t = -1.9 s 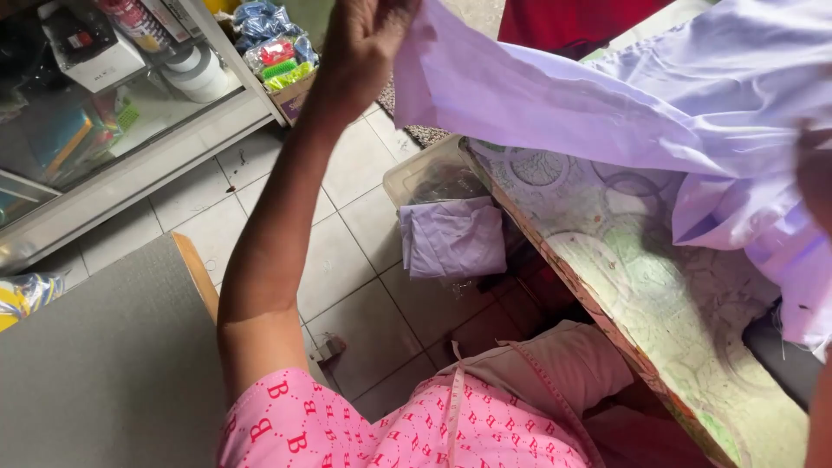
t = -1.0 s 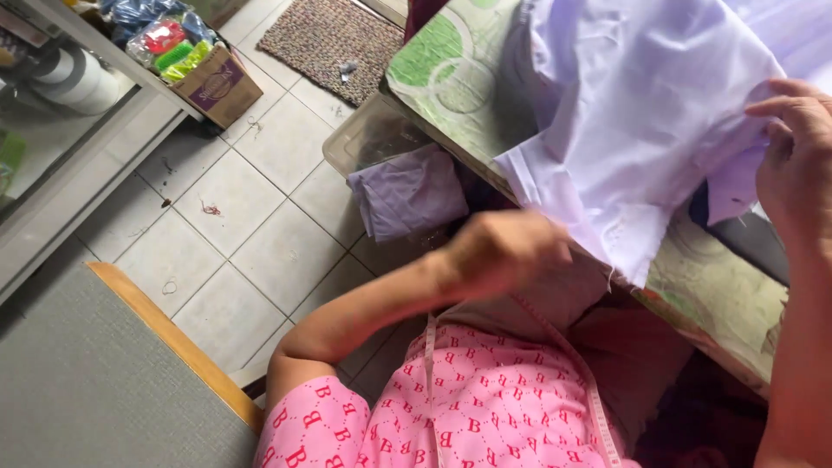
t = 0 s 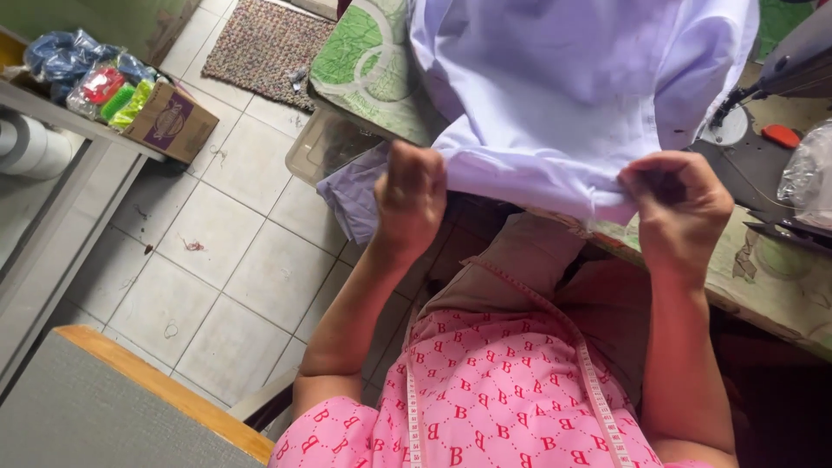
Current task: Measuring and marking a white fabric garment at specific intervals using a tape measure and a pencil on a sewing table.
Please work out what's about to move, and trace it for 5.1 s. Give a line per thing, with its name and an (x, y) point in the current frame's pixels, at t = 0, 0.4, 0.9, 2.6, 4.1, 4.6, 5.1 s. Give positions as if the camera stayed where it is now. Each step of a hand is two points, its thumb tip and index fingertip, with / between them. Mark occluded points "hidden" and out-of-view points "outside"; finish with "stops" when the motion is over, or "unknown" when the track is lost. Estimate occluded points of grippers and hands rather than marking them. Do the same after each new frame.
pale lavender-white garment: (572, 85) (569, 112) (552, 125) (589, 7) (587, 98) (565, 120) (609, 154)
left hand: (452, 172)/(445, 176) (494, 268)/(489, 271) (452, 198)/(444, 201) outside (433, 165)/(447, 174) (467, 165)/(494, 153) (610, 148)/(623, 101)
right hand: (622, 171)/(637, 167) (638, 182)/(644, 173) (644, 205)/(654, 190) (634, 111)/(630, 121) (582, 269)/(591, 216) (591, 294)/(606, 290) (716, 211)/(722, 201)

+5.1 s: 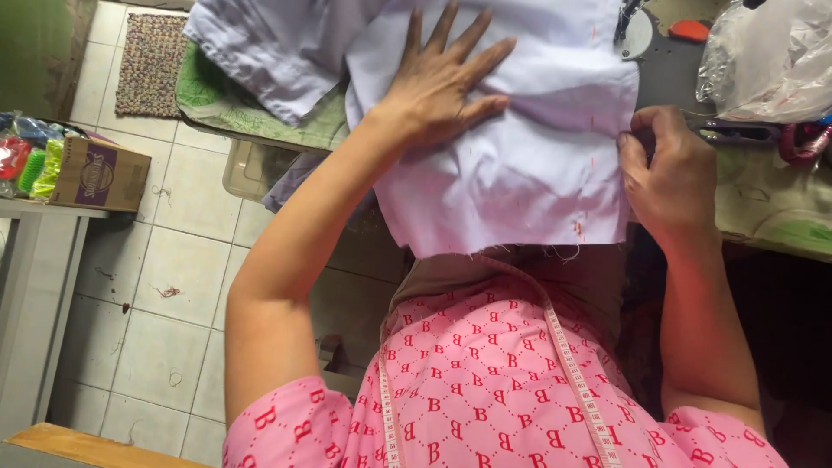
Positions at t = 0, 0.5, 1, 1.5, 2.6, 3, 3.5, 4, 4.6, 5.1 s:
pale lavender-white garment: (514, 104) (482, 104) (445, 79) (445, 61) (464, 56) (482, 62) (474, 83) stops
pink tape measure: (546, 302) (546, 302) (546, 302) (546, 302) (546, 302) (546, 302) (546, 302) (546, 302) (531, 282) (541, 291)
left hand: (508, 99)/(513, 41) (388, 86)/(369, 91) (341, 53)/(358, 17) (392, 156)/(355, 119) (419, 79)/(404, 19) (424, 100)/(401, 39) (435, 132)/(429, 70) (368, 128)/(368, 83) (393, 171)/(393, 142) (369, 183)/(377, 181)
right hand: (635, 137)/(638, 125) (619, 135)/(606, 101) (500, 93)/(495, 41) (471, 145)/(477, 80) (501, 142)/(493, 84) (589, 194)/(581, 141) (541, 157)/(544, 134) (587, 226)/(591, 225) (515, 286)/(512, 252) (505, 156)/(500, 147)

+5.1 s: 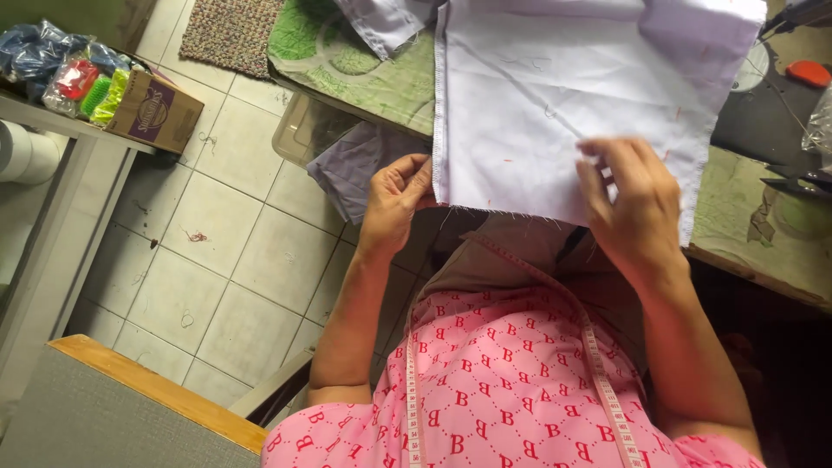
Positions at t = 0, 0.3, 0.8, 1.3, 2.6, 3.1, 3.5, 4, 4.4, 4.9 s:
pale lavender-white garment: (553, 85) (549, 78) (561, 84) (573, 93) (572, 71) stops
pink tape measure: (576, 306) (576, 306) (576, 306) (576, 306) (576, 306) (584, 301) (585, 281) (594, 266) (560, 229) (503, 117)
left hand: (433, 165)/(439, 164) (435, 157)/(439, 154) (431, 157)/(431, 161) (458, 167)/(453, 143) (544, 156)/(546, 86) (554, 205)/(553, 139) (596, 308)/(610, 272) (490, 237)/(481, 240) (546, 227)/(548, 219) (450, 115)/(452, 102)
right hand: (580, 163)/(578, 153) (571, 131)/(575, 125) (629, 120)/(627, 114) (651, 153)/(652, 121) (602, 232)/(641, 165) (576, 308)/(568, 290) (599, 293)/(589, 283) (716, 305)/(704, 296) (564, 254)/(556, 212) (535, 127)/(536, 126)

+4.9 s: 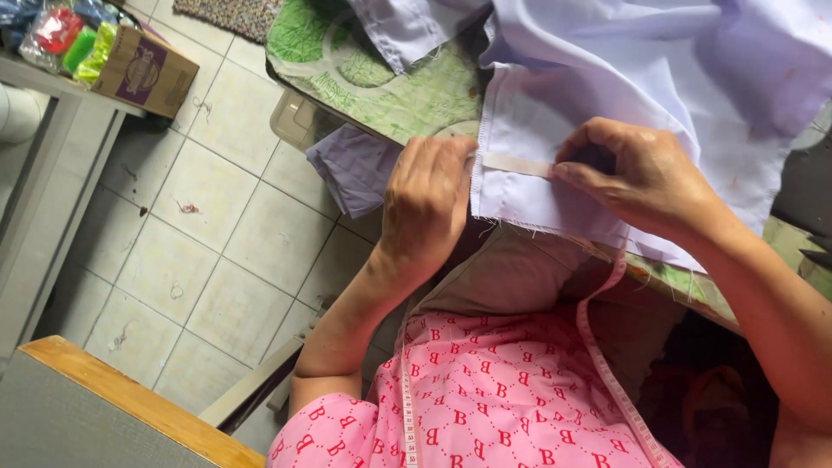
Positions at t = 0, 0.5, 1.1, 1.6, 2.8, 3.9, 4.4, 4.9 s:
pale lavender-white garment: (611, 85) (611, 85) (611, 85) (611, 85) (611, 85) (633, 76) (634, 85) (663, 49)
pink tape measure: (526, 166) (539, 306) (486, 343) (522, 311) (525, 159) (634, 147) (565, 198) (562, 203)
left hand: (467, 157)/(471, 146) (452, 322)/(480, 324) (475, 318)/(465, 314) (400, 260)/(392, 263) (507, 159)/(504, 139) (544, 163)/(566, 131) (533, 166)/(550, 154) (541, 166)/(559, 159)
right hand: (560, 173)/(560, 170) (576, 293)/(572, 286) (531, 327)/(492, 311) (660, 409)/(673, 421) (551, 171)/(543, 164) (630, 183)/(626, 167) (561, 213)/(565, 202) (557, 273)/(548, 256)

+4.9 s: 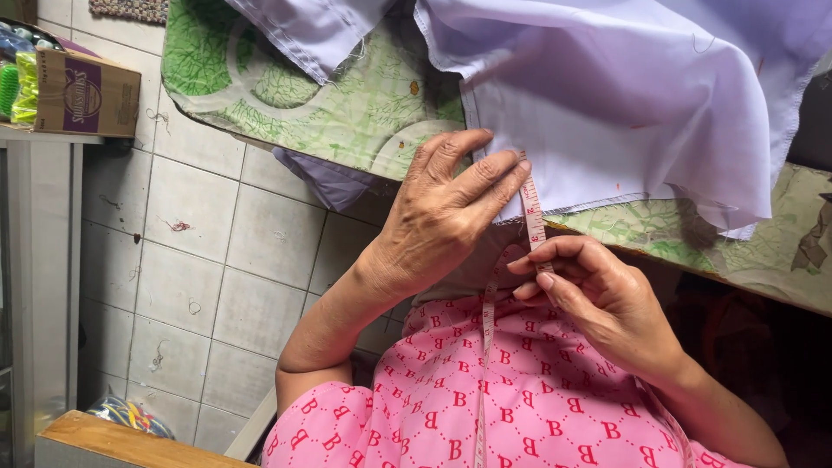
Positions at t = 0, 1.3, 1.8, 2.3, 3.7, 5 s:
pink tape measure: (534, 218) (539, 220) (548, 244) (537, 263) (549, 281) (556, 168)
left hand: (503, 179)/(523, 163) (516, 202)/(532, 183) (517, 227)/(537, 189) (525, 214)/(526, 202) (530, 209)/(535, 209) (481, 237)/(489, 217)
right hand: (544, 282)/(532, 262) (580, 285)/(567, 246) outside unknown

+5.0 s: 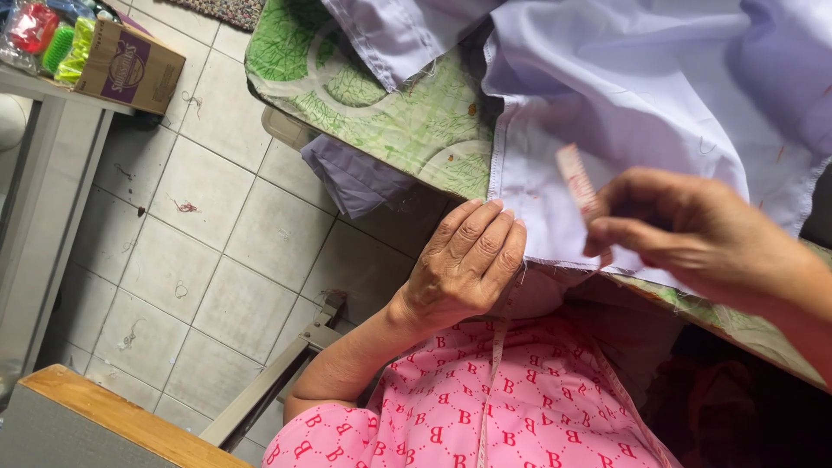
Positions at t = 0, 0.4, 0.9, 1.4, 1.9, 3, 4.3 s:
pink tape measure: (585, 195) (531, 206) (531, 206) (540, 208) (543, 210) (539, 209) (517, 202)
left hand: (513, 242)/(521, 226) (499, 241)/(507, 232) (505, 246)/(514, 238) (519, 233)/(533, 215) (525, 235)/(538, 214) (521, 245)/(534, 216) (513, 241)/(533, 208)
right hand: (587, 235)/(582, 246) (557, 210)/(561, 216) (560, 208)/(569, 227) (563, 214)/(587, 226) (560, 215)/(600, 229) (570, 213)/(594, 225) (554, 197)/(550, 192)

